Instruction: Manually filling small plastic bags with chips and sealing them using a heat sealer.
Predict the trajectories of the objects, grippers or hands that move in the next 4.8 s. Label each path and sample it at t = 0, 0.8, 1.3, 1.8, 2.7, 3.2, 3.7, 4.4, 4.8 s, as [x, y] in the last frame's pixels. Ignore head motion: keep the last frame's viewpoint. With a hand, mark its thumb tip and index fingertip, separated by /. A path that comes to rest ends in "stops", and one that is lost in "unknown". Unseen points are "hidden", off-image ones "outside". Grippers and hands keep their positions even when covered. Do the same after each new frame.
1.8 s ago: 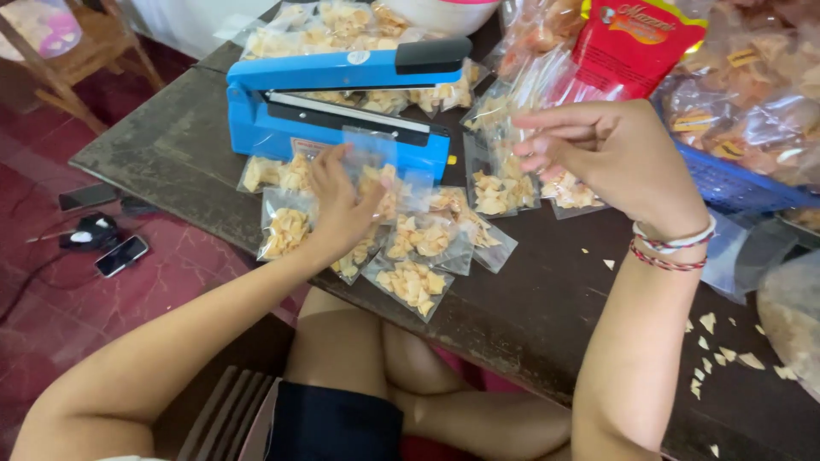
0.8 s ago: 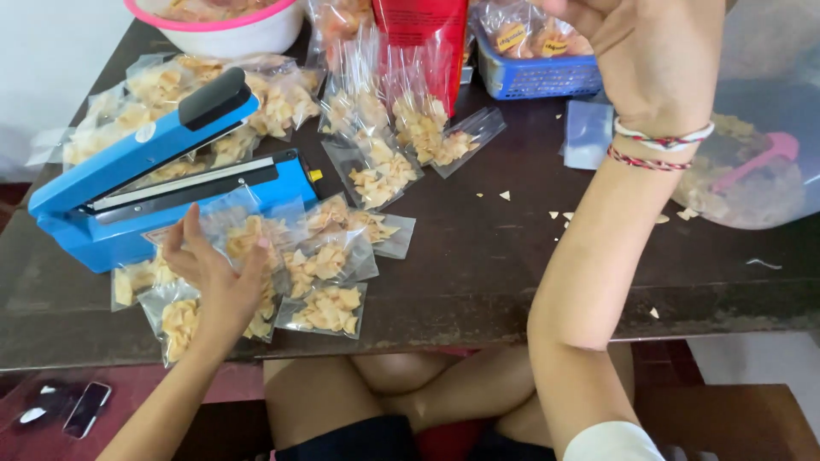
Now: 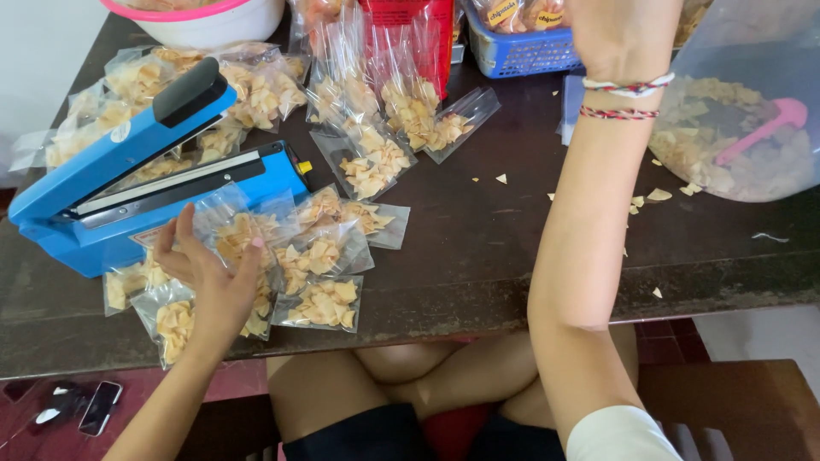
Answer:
small clear bag of chips: [238, 234] [237, 238] [234, 239] [196, 255] [229, 243] [236, 247] [235, 235] [195, 229] [188, 229]
left hand: [262, 247]/[195, 208] [263, 250]/[203, 213] [266, 250]/[212, 216] [289, 265]/[248, 209] [195, 231]/[212, 208] [192, 231]/[205, 210] [244, 246]/[221, 206] [204, 234]/[191, 200] [205, 239]/[181, 200]

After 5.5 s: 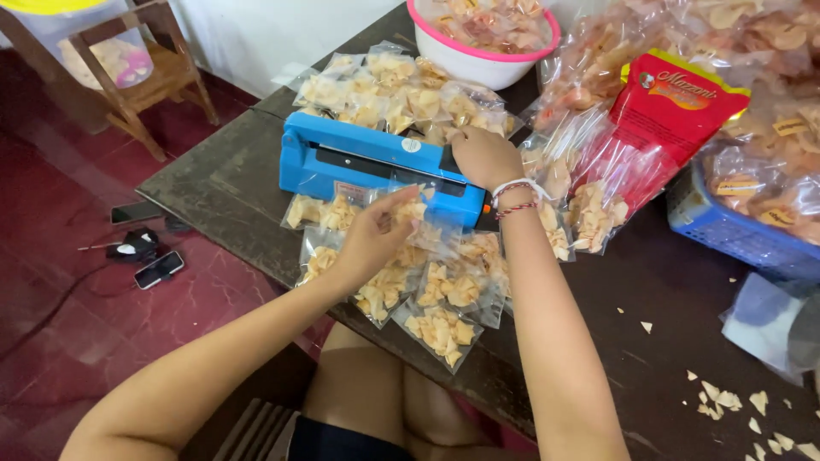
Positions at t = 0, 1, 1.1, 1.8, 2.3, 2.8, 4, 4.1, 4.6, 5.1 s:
small clear bag of chips: [409, 211] [406, 214] [406, 213] [408, 199] [447, 216] [454, 224] [463, 236] [455, 228] [433, 207] [422, 201]
left hand: [417, 225]/[420, 188] [414, 227]/[416, 191] [412, 225]/[414, 191] [411, 227]/[419, 187] [433, 242]/[450, 220] [441, 248]/[459, 234] [450, 265]/[465, 244] [446, 255]/[458, 237] [428, 233]/[426, 236] [418, 225]/[359, 164]
right hand: [456, 133]/[451, 143] [449, 135]/[448, 141] [452, 137]/[448, 143] [552, 119]/[583, 100] [478, 188]/[470, 171] [470, 188]/[463, 175] [469, 202]/[465, 196] [464, 194]/[460, 174] [536, 153]/[527, 139] [425, 229]/[436, 222]

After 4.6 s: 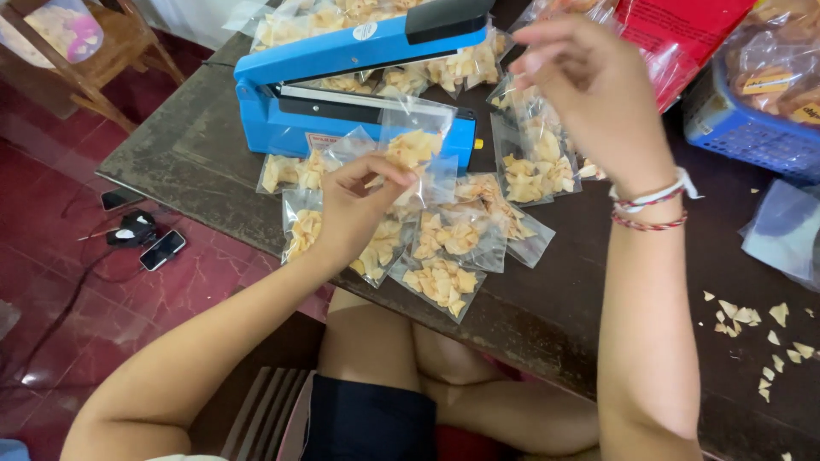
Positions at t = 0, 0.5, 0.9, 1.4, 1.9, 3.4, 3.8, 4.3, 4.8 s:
small clear bag of chips: [414, 147] [403, 142] [400, 136] [392, 161] [404, 167] [410, 167] [411, 168] [406, 157] [403, 156]
left hand: [412, 178]/[409, 182] [399, 170]/[324, 108] [404, 168]/[361, 111] [396, 163]/[393, 139] [403, 168]/[391, 146] [400, 166]/[398, 163] [405, 170]/[405, 156] [419, 180]/[412, 159] [413, 179]/[404, 160]
right hand: [525, 64]/[513, 48] [408, 174]/[421, 164] [420, 164]/[417, 158] [435, 156]/[436, 129] [628, 51]/[598, 64] [423, 172]/[432, 169] [426, 184]/[440, 177] [424, 161]/[426, 157] [425, 176]/[429, 163]

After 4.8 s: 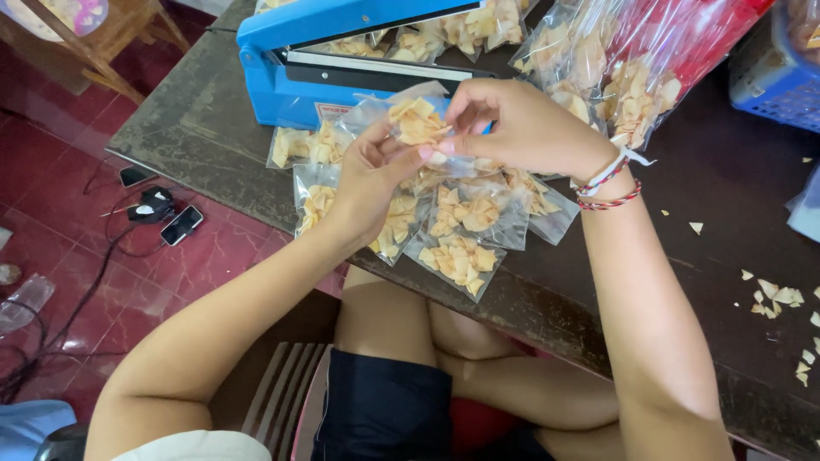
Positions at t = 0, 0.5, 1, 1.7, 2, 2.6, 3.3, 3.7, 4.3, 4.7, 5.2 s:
small clear bag of chips: [419, 124] [417, 117] [422, 121] [485, 155] [491, 195] stops
small clear bag of chips: [577, 132] [577, 132] [577, 132] [577, 132] [577, 132] [555, 149] [536, 106] [454, 148] [441, 173] [405, 168] [409, 140]
left hand: [429, 150]/[419, 130] [424, 143]/[421, 141] [422, 135]/[425, 132] [419, 139]/[400, 93] [471, 205]/[477, 192] [472, 228]/[473, 221] [456, 178]/[453, 131] [433, 150]/[438, 116] [411, 132]/[423, 121] [396, 117]/[410, 114] [413, 142]/[376, 76]
right hand: [443, 146]/[447, 132] [443, 139]/[443, 117] [439, 129]/[441, 121] [498, 133]/[493, 140] [572, 79]/[564, 58] [540, 124]/[577, 130] [540, 114]/[539, 90] [443, 178]/[451, 136] [454, 127]/[465, 114] [453, 99]/[458, 78] [459, 80]/[473, 62]

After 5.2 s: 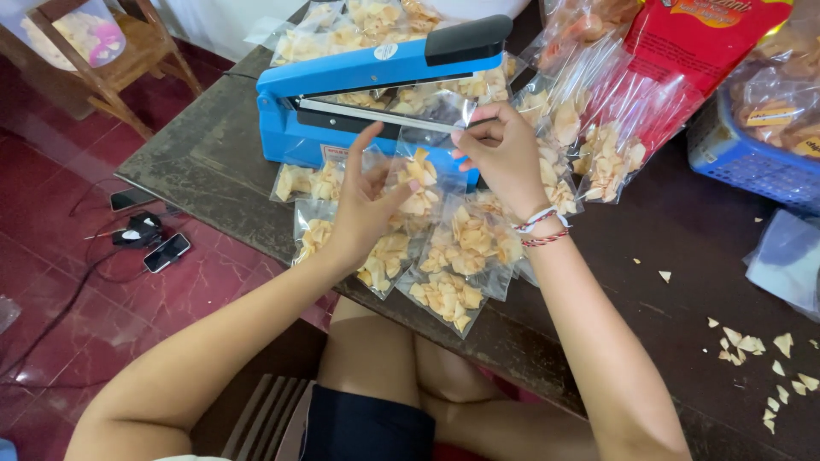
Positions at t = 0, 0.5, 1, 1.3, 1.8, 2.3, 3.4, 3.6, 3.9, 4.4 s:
small clear bag of chips: [418, 182] [405, 173] [397, 171] [400, 173] [400, 176] [400, 176] [400, 170] [414, 167] [434, 178] [438, 181]
left hand: [412, 184]/[382, 126] [398, 167]/[401, 147] [397, 167]/[398, 148] [396, 169]/[399, 149] [397, 168]/[399, 148] [395, 170]/[397, 148] [395, 171]/[396, 142] [407, 176]/[414, 153] [423, 188]/[431, 172] [423, 192]/[437, 176]
right hand: [456, 133]/[468, 119] outside [462, 49]/[460, 57] [465, 71]/[451, 78] [465, 73]/[447, 82] [464, 75]/[447, 86] [536, 50]/[541, 16] [511, 77]/[494, 77] [467, 127]/[463, 114] [462, 132]/[448, 126]

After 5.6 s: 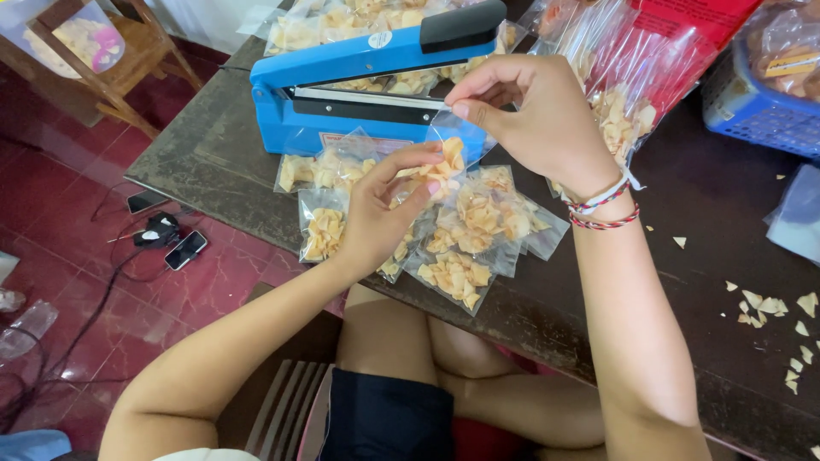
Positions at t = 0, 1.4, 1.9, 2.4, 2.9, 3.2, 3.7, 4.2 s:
small clear bag of chips: [484, 214] [484, 214] [517, 236] [544, 264] stops
small clear bag of chips: [443, 164] [450, 175] [431, 182] stops
small clear bag of chips: [621, 122] [621, 122] [621, 122] [621, 122] [634, 120] [628, 129] [643, 134] [661, 172]
left hand: [434, 182]/[440, 162] [430, 183]/[438, 161] [569, 364]/[589, 335] [600, 376]/[578, 363] [553, 110]/[545, 117] [528, 135]/[523, 138] [638, 106]/[625, 101] [664, 143]/[664, 120]
right hand: [454, 102]/[447, 105] [518, 132]/[499, 119] [537, 103]/[528, 84] [598, 87]/[590, 57] [558, 144]/[577, 124] [555, 146]/[574, 132] [630, 147]/[658, 130] [679, 139]/[682, 133]

